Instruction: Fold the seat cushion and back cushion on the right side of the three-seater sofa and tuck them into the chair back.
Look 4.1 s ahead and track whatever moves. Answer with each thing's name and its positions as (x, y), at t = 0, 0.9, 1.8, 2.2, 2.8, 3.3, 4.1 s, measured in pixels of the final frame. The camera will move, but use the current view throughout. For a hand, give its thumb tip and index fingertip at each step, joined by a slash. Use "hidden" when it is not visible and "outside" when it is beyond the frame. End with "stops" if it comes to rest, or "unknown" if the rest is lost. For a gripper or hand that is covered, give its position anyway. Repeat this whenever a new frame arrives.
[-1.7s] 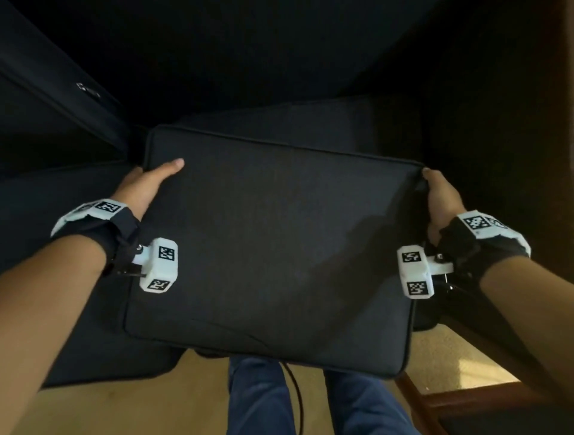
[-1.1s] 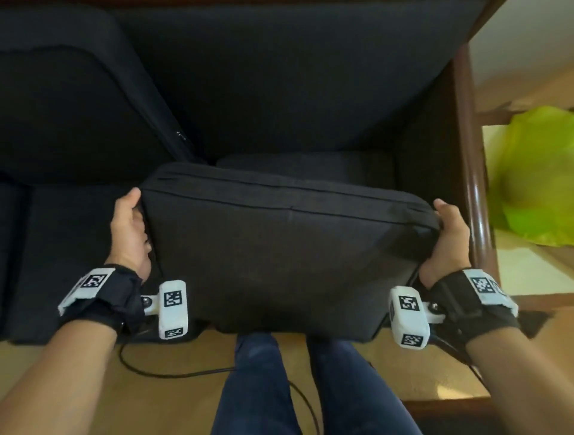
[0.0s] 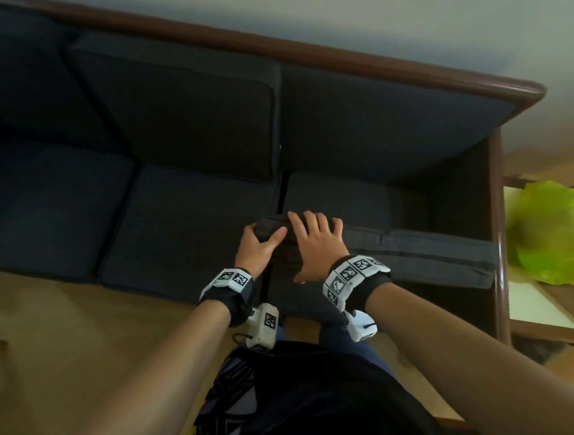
dark grey sofa back cushion: (377, 253) (324, 222) (319, 222) (310, 222) (390, 234) (412, 266) (323, 259)
left hand: (286, 227)/(263, 225) (268, 264)/(261, 182) (345, 254)/(344, 188) (273, 187)/(242, 169) (403, 215)/(394, 183) (386, 280)/(400, 221) (355, 279)/(345, 225)
right hand: (295, 279)/(295, 213) (365, 273)/(386, 206) (379, 218)/(391, 207) (409, 215)/(413, 215) (484, 204)/(454, 204) outside/(550, 258) (455, 244)/(461, 256)

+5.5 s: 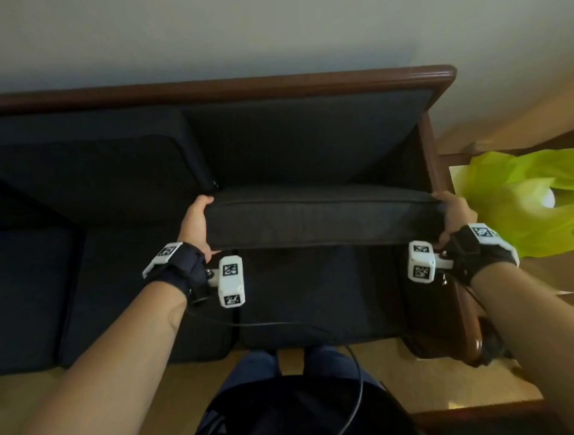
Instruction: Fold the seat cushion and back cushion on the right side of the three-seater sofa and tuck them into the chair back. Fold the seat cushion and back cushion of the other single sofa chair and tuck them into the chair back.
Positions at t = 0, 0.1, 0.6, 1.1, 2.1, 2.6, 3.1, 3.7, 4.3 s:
dark grey sofa back cushion: (325, 218) (329, 195) (329, 159) (329, 159) (329, 159) hidden hidden hidden hidden
left hand: (216, 196)/(219, 202) (232, 179)/(230, 180) (238, 185)/(225, 166) unknown
right hand: (427, 195)/(429, 203) (435, 177)/(435, 182) (394, 186)/(396, 186) unknown

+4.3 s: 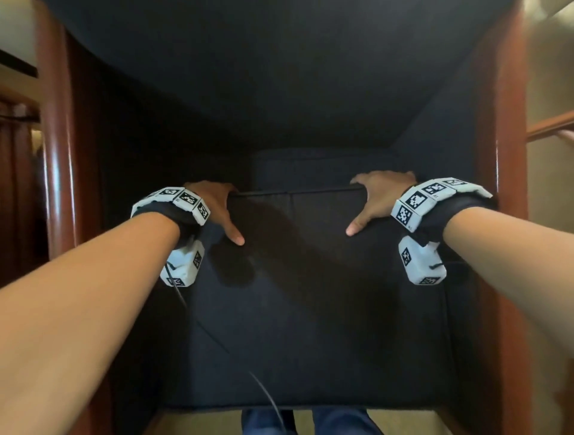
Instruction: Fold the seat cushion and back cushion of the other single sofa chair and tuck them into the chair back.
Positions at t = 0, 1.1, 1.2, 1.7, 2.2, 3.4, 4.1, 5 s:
dark grey armchair cushion: (300, 296) (311, 405) (312, 408) outside outside hidden outside outside
left hand: (248, 248)/(241, 200) outside/(195, 343) outside/(202, 346) outside outside unknown
right hand: (345, 236)/(350, 184) outside/(433, 363) outside/(439, 385) outside outside unknown

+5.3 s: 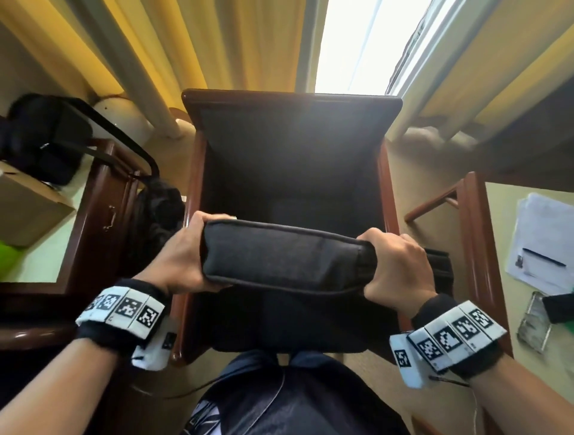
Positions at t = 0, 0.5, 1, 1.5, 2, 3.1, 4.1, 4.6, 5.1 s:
dark grey armchair cushion: (296, 274) (343, 216) (299, 240) (287, 246) (273, 269) (295, 199) (295, 140) (298, 147) (298, 147)
left hand: (232, 290)/(232, 218) (323, 207)/(300, 127) (368, 244)/(364, 189) (215, 198)/(223, 197) (183, 204)/(176, 217) (190, 170)/(178, 165) (209, 122)/(191, 128) (205, 139)/(188, 143) unknown
right hand: (362, 283)/(358, 251) (411, 246)/(425, 192) (382, 262)/(401, 207) (399, 181)/(386, 191) (384, 220)/(385, 236) (411, 176)/(401, 165) (365, 130)/(391, 126) (359, 144)/(397, 140) unknown

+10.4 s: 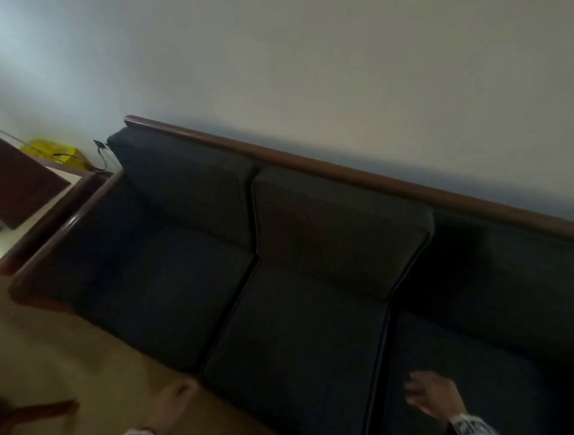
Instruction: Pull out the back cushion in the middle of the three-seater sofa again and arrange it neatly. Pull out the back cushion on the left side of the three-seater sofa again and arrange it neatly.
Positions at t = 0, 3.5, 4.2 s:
dark grey sofa back cushion: (187, 188) (187, 188) (198, 183)

